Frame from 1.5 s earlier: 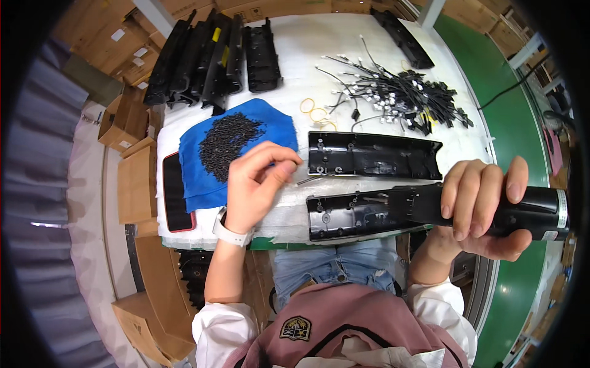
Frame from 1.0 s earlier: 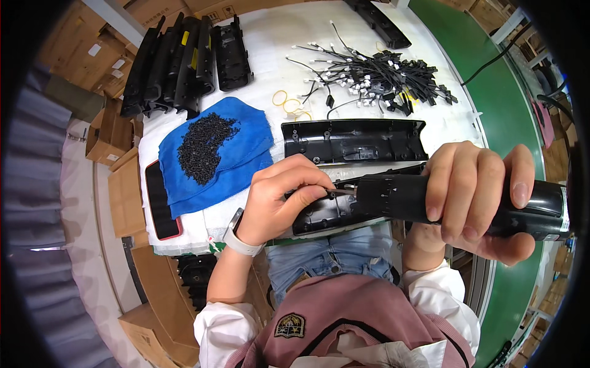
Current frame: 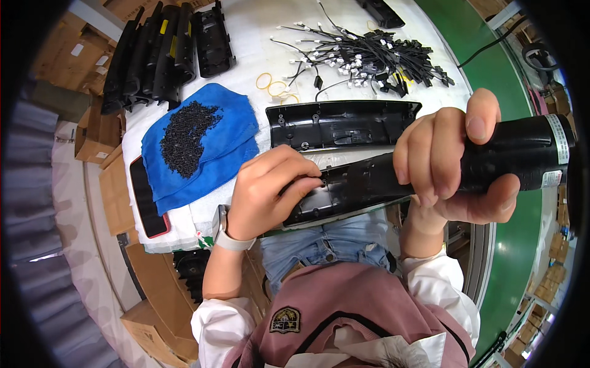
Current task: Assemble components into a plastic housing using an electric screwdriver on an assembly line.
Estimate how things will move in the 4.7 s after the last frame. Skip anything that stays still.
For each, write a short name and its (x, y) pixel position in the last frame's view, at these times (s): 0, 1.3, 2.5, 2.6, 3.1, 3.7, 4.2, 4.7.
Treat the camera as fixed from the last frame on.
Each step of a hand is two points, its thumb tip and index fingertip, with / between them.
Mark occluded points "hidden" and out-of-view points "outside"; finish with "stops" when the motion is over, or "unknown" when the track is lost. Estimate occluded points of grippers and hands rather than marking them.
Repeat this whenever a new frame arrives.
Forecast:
black electric screwdriver: (461, 164) (449, 133) (458, 174) (459, 173) (461, 178) (491, 205) (491, 212) (481, 228)
black cable with white connector: hidden hidden hidden hidden hidden (321, 56) (319, 99) (314, 151)
left hand: (317, 183)/(314, 174) (308, 157)/(306, 151) (330, 191)/(331, 185) (331, 192)/(333, 184) (348, 202)/(357, 194) (301, 60)/(309, 56) (322, 116)/(340, 106) (349, 206)/(359, 198)
right hand: (519, 202)/(478, 120) (385, 145)/(398, 108) (523, 203)/(503, 144) (519, 196)/(496, 140) (522, 183)/(497, 141) (529, 224)/(517, 185) (525, 230)/(514, 196) (504, 272)/(504, 223)

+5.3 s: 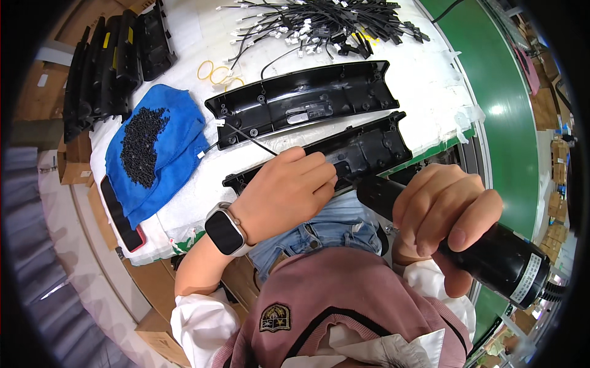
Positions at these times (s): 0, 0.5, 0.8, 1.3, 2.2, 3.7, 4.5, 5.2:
black electric screwdriver: (452, 235) (436, 248) (434, 247) (457, 231) (464, 209) (446, 222) (433, 243) (427, 242)
left hand: (320, 192)/(334, 180) (324, 191)/(330, 182) (329, 190)/(321, 192) (146, 146)/(138, 144) (183, 148)/(183, 150) (308, 237)/(305, 220) outside (206, 350)/(188, 336)
right hand: (454, 305)/(459, 243) (396, 299)/(409, 252) (391, 301)/(405, 248) (446, 303)/(458, 237) (523, 285)/(523, 210) (512, 279)/(509, 219) (423, 324)/(433, 264) (396, 322)/(396, 263)

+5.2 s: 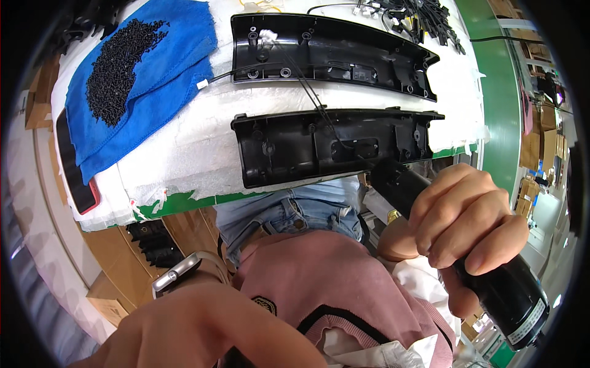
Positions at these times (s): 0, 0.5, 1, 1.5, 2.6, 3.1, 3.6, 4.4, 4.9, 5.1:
black electric screwdriver: (461, 244) (502, 233) (516, 159) (476, 78) hidden hidden (472, 99) stops
black plastic housing: (336, 145) (340, 140) (358, 58) (352, 91) (173, 270) hidden hidden hidden hidden hidden
black plastic housing: (334, 55) (334, 55) (334, 55) (344, 73) (171, 263) hidden hidden hidden hidden hidden
black cable with white connector: (312, 95) (299, 95) hidden hidden hidden hidden hidden hidden hidden hidden
left hand: outside/(177, 366) (322, 189)/(340, 167) (336, 73)/(333, 51) (341, 79)/(344, 51) (168, 273)/(167, 279) (183, 232)/(184, 231) (99, 239)/(92, 239) unknown
right hand: (450, 324)/(475, 266) (512, 309)/(537, 264) (505, 146)/(513, 131) (476, 85)/(491, 80) (184, 191)/(182, 183) (204, 210)/(194, 209) (215, 41)/(212, 23) unknown

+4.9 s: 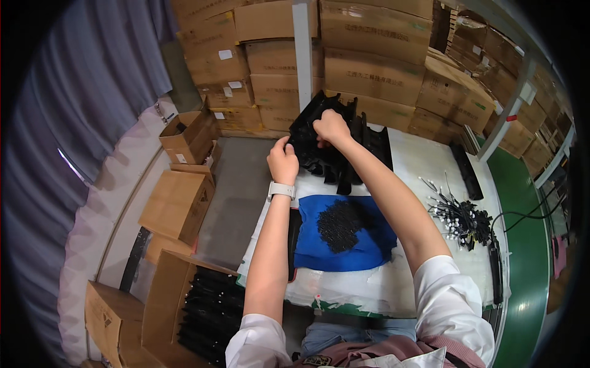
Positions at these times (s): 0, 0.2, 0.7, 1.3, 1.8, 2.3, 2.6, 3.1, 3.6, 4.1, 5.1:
black electric screwdriver: (497, 271) (497, 271) (497, 271) (497, 271) (497, 271) (493, 262) (494, 269) (516, 275) (503, 302) (502, 302) (501, 318)
black plastic housing: (300, 129) (301, 128) (316, 115) (423, 288) stops
black plastic housing: (315, 124) (321, 114) (437, 138) (424, 254) stops
left hand: (289, 144)/(287, 136) (278, 138)/(278, 133) (264, 134)/(269, 127) (380, 276)/(384, 270) (363, 233)/(363, 229) (345, 216)/(339, 219) (340, 215)/(336, 216) (436, 280)/(436, 275) (439, 304)/(445, 298) (451, 282)/(454, 270) (437, 175)/(433, 175)
right hand: (320, 126)/(323, 127) (327, 115)/(323, 119) (459, 175)/(452, 163) (455, 248)/(449, 239) (471, 246)/(468, 234) (488, 250)/(498, 241) (487, 261)/(497, 258) (547, 276)/(541, 239) (532, 308)/(528, 283) (531, 305)/(525, 286) (523, 318)/(516, 302)

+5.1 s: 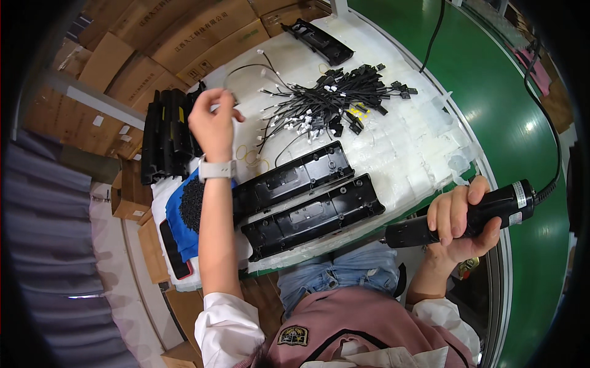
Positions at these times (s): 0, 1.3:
black electric screwdriver: (461, 219) (195, 117)
left hand: (230, 95)/(231, 96) (278, 184)/(274, 183)
right hand: (503, 225)/(474, 192) (205, 136)/(208, 125)

